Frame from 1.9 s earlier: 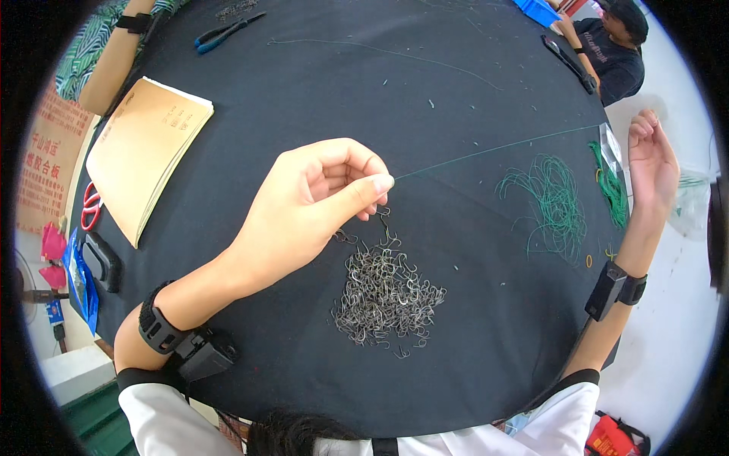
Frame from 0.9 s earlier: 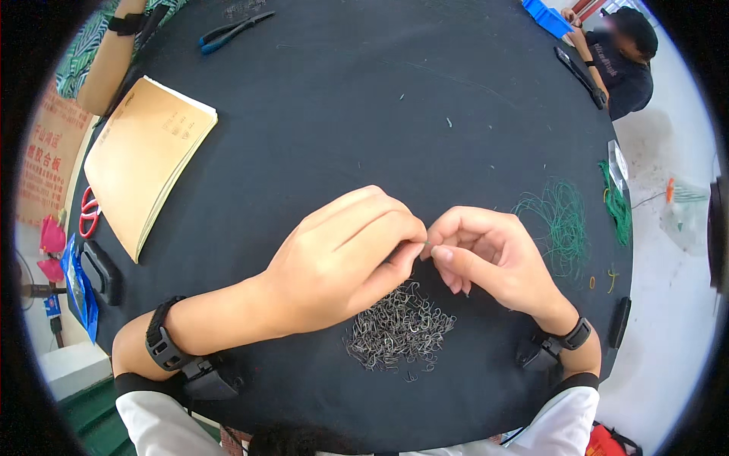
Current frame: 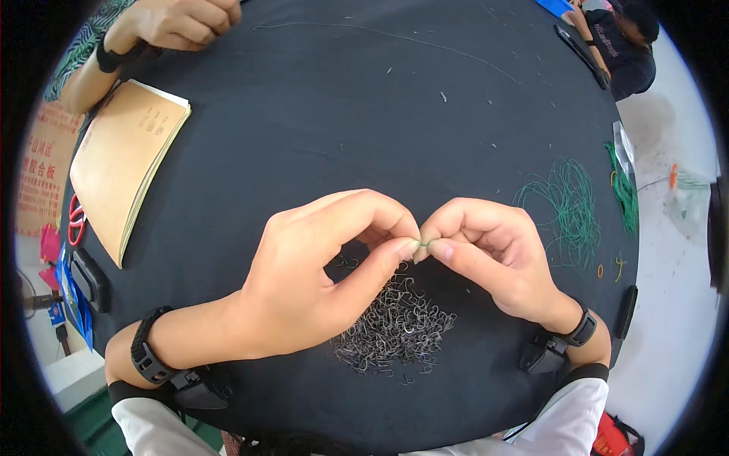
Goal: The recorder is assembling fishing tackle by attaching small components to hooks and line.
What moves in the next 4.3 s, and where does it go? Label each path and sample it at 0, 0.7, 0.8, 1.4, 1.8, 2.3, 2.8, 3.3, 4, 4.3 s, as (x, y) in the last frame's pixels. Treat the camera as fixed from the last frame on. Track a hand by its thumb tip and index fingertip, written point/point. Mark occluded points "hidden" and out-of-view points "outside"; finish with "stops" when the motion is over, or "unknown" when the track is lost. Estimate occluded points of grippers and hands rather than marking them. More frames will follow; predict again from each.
right hand: (437, 245)/(419, 248) (436, 254)/(428, 245) (437, 254)/(430, 245) (439, 248)/(434, 239) (440, 250)/(432, 242) (442, 247)/(433, 240) (436, 250)/(432, 245) (445, 256)/(438, 237) (435, 254)/(419, 253) (440, 255)/(415, 246)

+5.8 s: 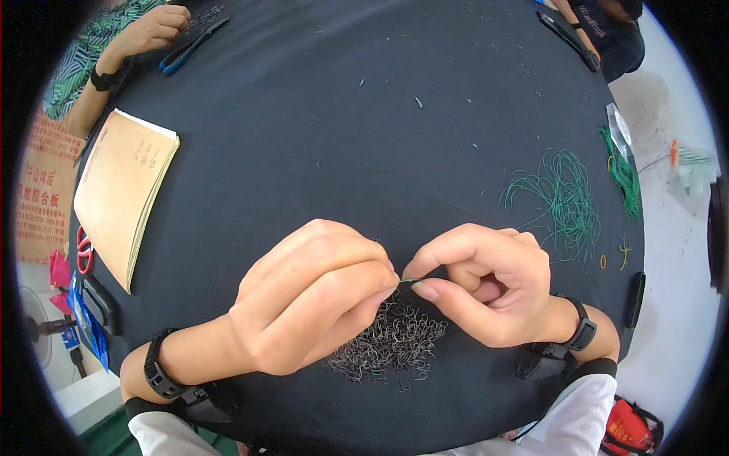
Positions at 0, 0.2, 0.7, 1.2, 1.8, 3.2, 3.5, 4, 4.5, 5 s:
green fishing line with hook: (409, 280) (406, 282) (405, 285) (412, 298) (403, 272) (413, 296) (421, 311) (417, 312) (405, 293) (406, 286)
left hand: (375, 279)/(386, 270) (378, 281)/(386, 271) (378, 282)/(384, 271) (386, 306)/(395, 292) (374, 276)/(379, 264) (384, 304)/(394, 293) (387, 326)/(397, 311) unknown
right hand: (422, 286)/(414, 272) (421, 286)/(414, 272) (421, 284)/(411, 278) (428, 289)/(407, 296) (421, 283)/(413, 277) (432, 286)/(411, 300) (435, 302)/(417, 314) (433, 305)/(416, 314) (428, 286)/(413, 297) (422, 283)/(408, 293)

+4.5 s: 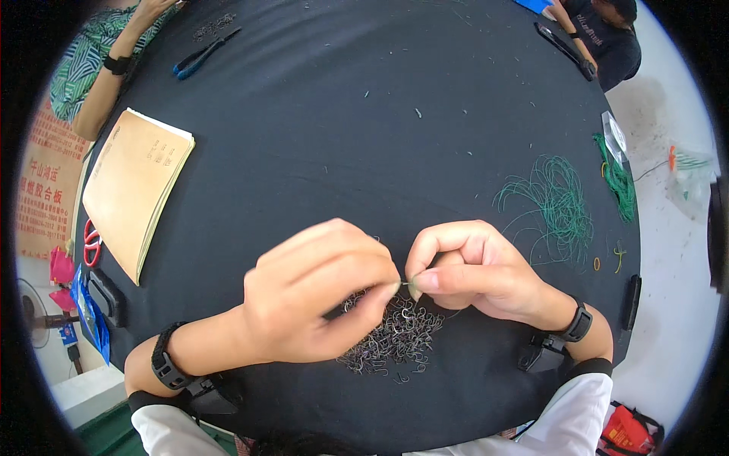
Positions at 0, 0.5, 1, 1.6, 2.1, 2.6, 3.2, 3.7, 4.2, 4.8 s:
green fishing line with hook: (406, 284) (407, 277) (409, 277) (402, 261) (401, 257) (400, 248) (388, 145) (411, 67) (402, 68) (424, 63)
left hand: (375, 280)/(388, 273) (386, 276)/(390, 268) (387, 276)/(394, 265) (380, 261)/(380, 258) (376, 256)/(378, 253) (372, 251)/(375, 244) (295, 113)/(299, 114) (292, 67)/(284, 71) (288, 67)/(282, 73) (382, 209)/(370, 225)
right hand: (427, 278)/(413, 288) (422, 275)/(408, 285) (422, 276)/(409, 286) (417, 262)/(406, 276) (421, 267)/(398, 267) (421, 260)/(407, 261) (477, 187)/(474, 193) (521, 91)/(524, 94) (578, 76)/(577, 70) (550, 212)/(540, 226)

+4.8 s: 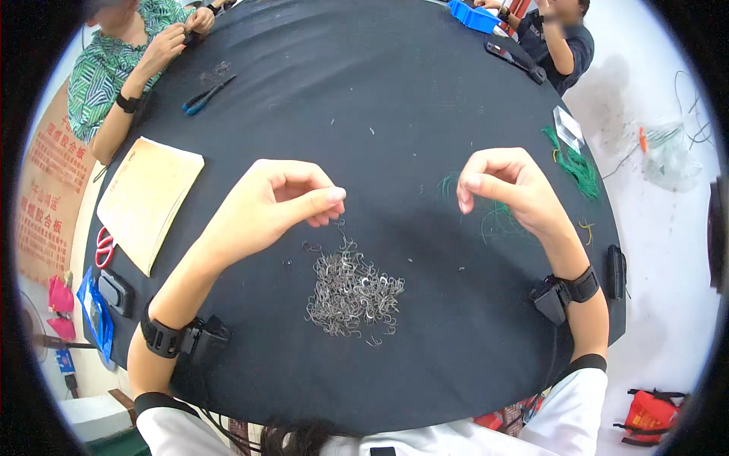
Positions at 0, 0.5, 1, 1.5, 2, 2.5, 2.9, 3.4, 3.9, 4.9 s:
green fishing line strand: hidden hidden (465, 191) (446, 199) (444, 184) (441, 184) (444, 182) (441, 184) (442, 183) (365, 268)
small metal fishing hook: hidden hidden hidden hidden hidden (307, 240) (307, 240) (315, 243) (316, 240) (360, 266)
left hand: (337, 190)/(332, 207) (301, 223)/(309, 227) (305, 222)/(312, 229) (311, 224)/(318, 226) (315, 221)/(320, 224) (305, 210)/(318, 211) (300, 201)/(317, 213) (306, 238)/(302, 227) (310, 236)/(304, 225) (346, 272)/(344, 259)
right hand: (471, 176)/(469, 192) (476, 177)/(475, 175) (475, 189)/(480, 187) (453, 201)/(459, 197) (391, 222)/(396, 219) (391, 216)/(395, 215) (390, 215)/(393, 216) (389, 215)/(393, 216) (392, 216)/(395, 216) (373, 269)/(371, 261)

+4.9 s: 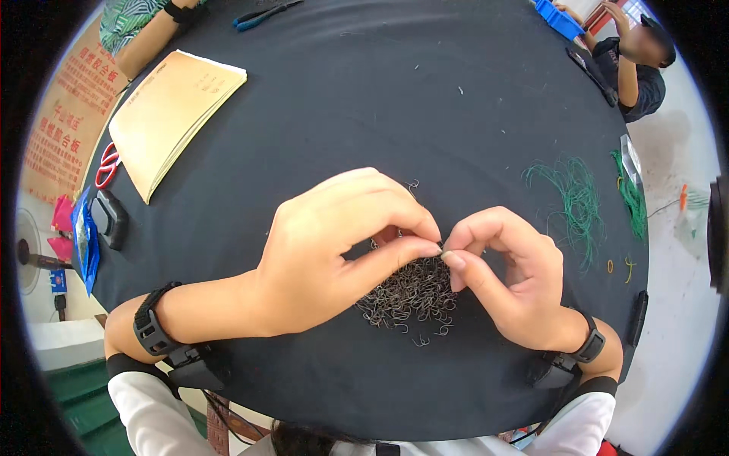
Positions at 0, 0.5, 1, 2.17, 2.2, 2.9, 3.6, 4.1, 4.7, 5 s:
green fishing line strand: (443, 251) (442, 265) (440, 265) (436, 266) (436, 266) (433, 263) (431, 262) (436, 165) (422, 122) (416, 142)
small metal fishing hook: (441, 247) (441, 262) (439, 262) (435, 264) (435, 264) (433, 262) (429, 261) (368, 135) hidden hidden
left hand: (417, 250)/(422, 233) (423, 269)/(430, 247) (419, 267)/(427, 250) (418, 271)/(428, 251) (418, 270)/(427, 251) (413, 262)/(425, 248) (411, 260)/(423, 249) (343, 135)/(353, 136) (205, 32)/(230, 25) (199, 31)/(223, 22)
right hand: (451, 254)/(453, 245) (448, 270)/(452, 259) (444, 269)/(448, 258) (446, 273)/(441, 265) (446, 272)/(441, 265) (447, 266)/(439, 264) (443, 268)/(438, 260) (504, 196)/(489, 211) (544, 174)/(527, 178) (538, 184)/(531, 175)

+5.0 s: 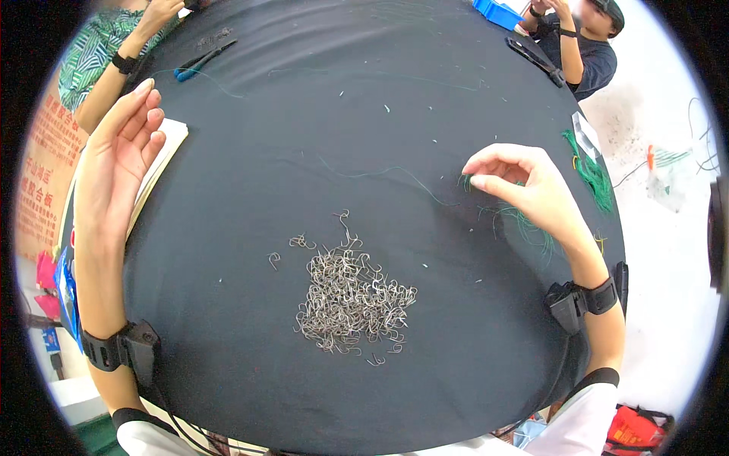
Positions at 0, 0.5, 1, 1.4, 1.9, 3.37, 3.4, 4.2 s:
green fishing line strand: (336, 172) (396, 202) (374, 240) (371, 237) (370, 237) (392, 262) stops
left hand: (133, 98)/(154, 84) (264, 161)/(277, 159) (337, 225)/(349, 235) (334, 224)/(344, 237) (346, 238)/(352, 244) (347, 267)/(355, 255) (347, 267)/(355, 255) (345, 262)/(356, 253)
right hand: (477, 185)/(470, 177) (435, 225)/(439, 215) (405, 249)/(402, 235) (413, 249)/(397, 226) (412, 237)/(398, 219) (417, 252)/(412, 248) (418, 254)/(413, 248) (410, 261)/(402, 247)

